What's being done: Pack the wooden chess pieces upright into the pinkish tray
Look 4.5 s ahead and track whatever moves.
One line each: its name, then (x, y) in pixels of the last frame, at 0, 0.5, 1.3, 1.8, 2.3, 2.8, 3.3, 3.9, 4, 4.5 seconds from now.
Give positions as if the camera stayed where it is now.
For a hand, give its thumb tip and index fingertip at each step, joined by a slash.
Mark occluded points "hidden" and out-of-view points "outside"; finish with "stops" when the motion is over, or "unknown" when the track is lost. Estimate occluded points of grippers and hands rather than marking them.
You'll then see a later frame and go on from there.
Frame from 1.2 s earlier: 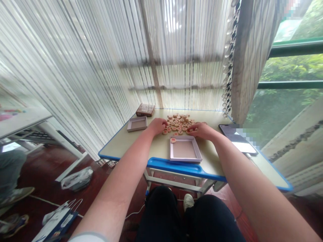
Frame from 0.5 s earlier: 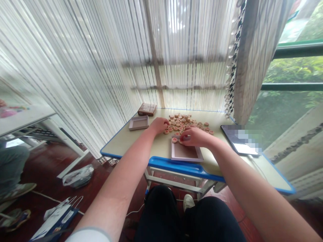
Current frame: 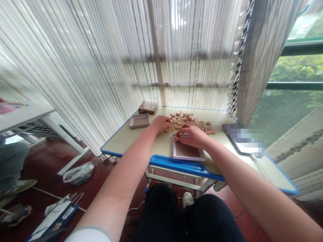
round wooden chess piece: hidden hidden hidden hidden (186, 125) (184, 125) (183, 123) (184, 142) (184, 143) (179, 144)
left hand: (168, 122)/(171, 124) (169, 123)/(171, 123) (178, 127)/(179, 127) (176, 128)/(179, 128) (177, 131)/(180, 127) (181, 126)/(183, 120) (183, 126)/(185, 122) (170, 122)/(172, 120) stops
right hand: (179, 138)/(177, 135) (178, 137)/(176, 135) (181, 133)/(179, 130) (187, 126)/(187, 120) (186, 126)/(186, 124) (185, 128)/(184, 123) (184, 126)/(183, 124) (187, 146)/(185, 141) (187, 145)/(185, 140) (182, 146)/(181, 143)

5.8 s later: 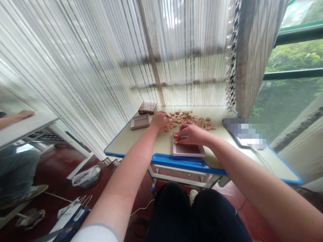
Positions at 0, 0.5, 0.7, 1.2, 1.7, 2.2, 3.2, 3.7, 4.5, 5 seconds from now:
left hand: (168, 119)/(169, 118) (173, 121)/(171, 120) (173, 120)/(172, 120) (171, 121)/(172, 120) (174, 125)/(177, 123) (166, 121)/(167, 120) (163, 118)/(165, 117) stops
right hand: (178, 142)/(178, 141) (195, 123)/(191, 119) (188, 125)/(185, 123) (190, 125)/(186, 122) (186, 134)/(185, 133) (186, 132)/(185, 133) (189, 128)/(190, 127) stops

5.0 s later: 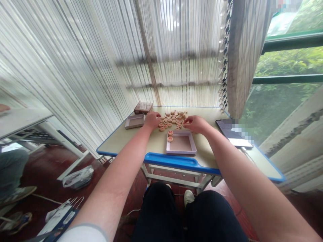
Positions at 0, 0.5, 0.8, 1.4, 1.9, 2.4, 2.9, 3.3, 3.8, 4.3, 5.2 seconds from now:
round wooden chess piece: (186, 122) (176, 139) (170, 138) stops
right hand: (184, 126)/(184, 125) (178, 141)/(177, 138) (171, 139)/(171, 135) (171, 140)/(170, 136) (170, 140)/(170, 137) (196, 119)/(194, 115) (192, 122)/(190, 123) (191, 122)/(190, 122) (190, 122)/(190, 121) (203, 120)/(203, 116) (201, 121)/(201, 118)

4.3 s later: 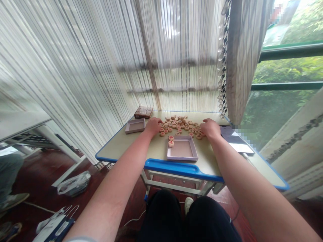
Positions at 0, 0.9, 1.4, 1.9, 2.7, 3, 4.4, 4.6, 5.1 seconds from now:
round wooden chess piece: hidden hidden hidden hidden (186, 125) (179, 142) (173, 149) stops
right hand: (203, 125)/(204, 121) (202, 126)/(201, 123) (206, 125)/(208, 125) (203, 124)/(206, 123) (187, 127)/(187, 125) (179, 143)/(179, 142) (174, 151)/(175, 148) stops

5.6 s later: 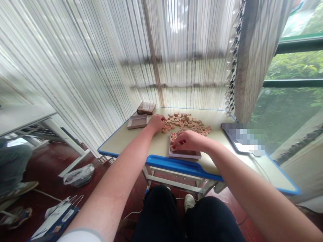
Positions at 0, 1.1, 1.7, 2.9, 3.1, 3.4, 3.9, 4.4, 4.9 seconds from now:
left hand: (164, 121)/(165, 120) (177, 123)/(180, 123) (175, 120)/(176, 125) (177, 127)/(176, 126) (178, 125)/(176, 125) (177, 122)/(176, 125) (174, 120)/(174, 122) (162, 122)/(167, 120) (166, 122)/(170, 121)
right hand: (175, 149)/(173, 147) (196, 121)/(195, 119) (199, 121)/(195, 118) (195, 124)/(194, 120) (196, 124)/(193, 120) (201, 122)/(198, 117) (197, 123)/(194, 122) (198, 123)/(196, 120) (202, 123)/(200, 120)

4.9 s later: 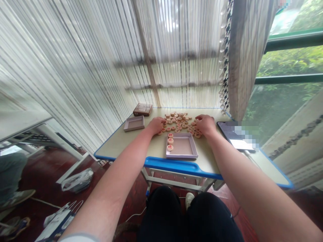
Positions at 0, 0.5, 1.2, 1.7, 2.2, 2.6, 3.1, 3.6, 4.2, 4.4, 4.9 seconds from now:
left hand: (163, 123)/(167, 122) (163, 124)/(166, 123) (163, 123)/(167, 123) (163, 123)/(167, 122) (164, 123)/(168, 122) (163, 123)/(167, 122) (164, 124)/(163, 124) (162, 123)/(165, 123) (162, 123)/(165, 122) (159, 122)/(164, 121) (160, 123)/(160, 121)
right hand: (198, 123)/(196, 119) (203, 124)/(201, 120) (201, 122)/(199, 119) (183, 121)/(182, 117) (183, 122)/(182, 120) (186, 123)/(185, 127) (188, 121)/(187, 117) (190, 121)/(186, 117) (186, 124)/(185, 124) (187, 124)/(184, 123) (186, 124)/(185, 122)

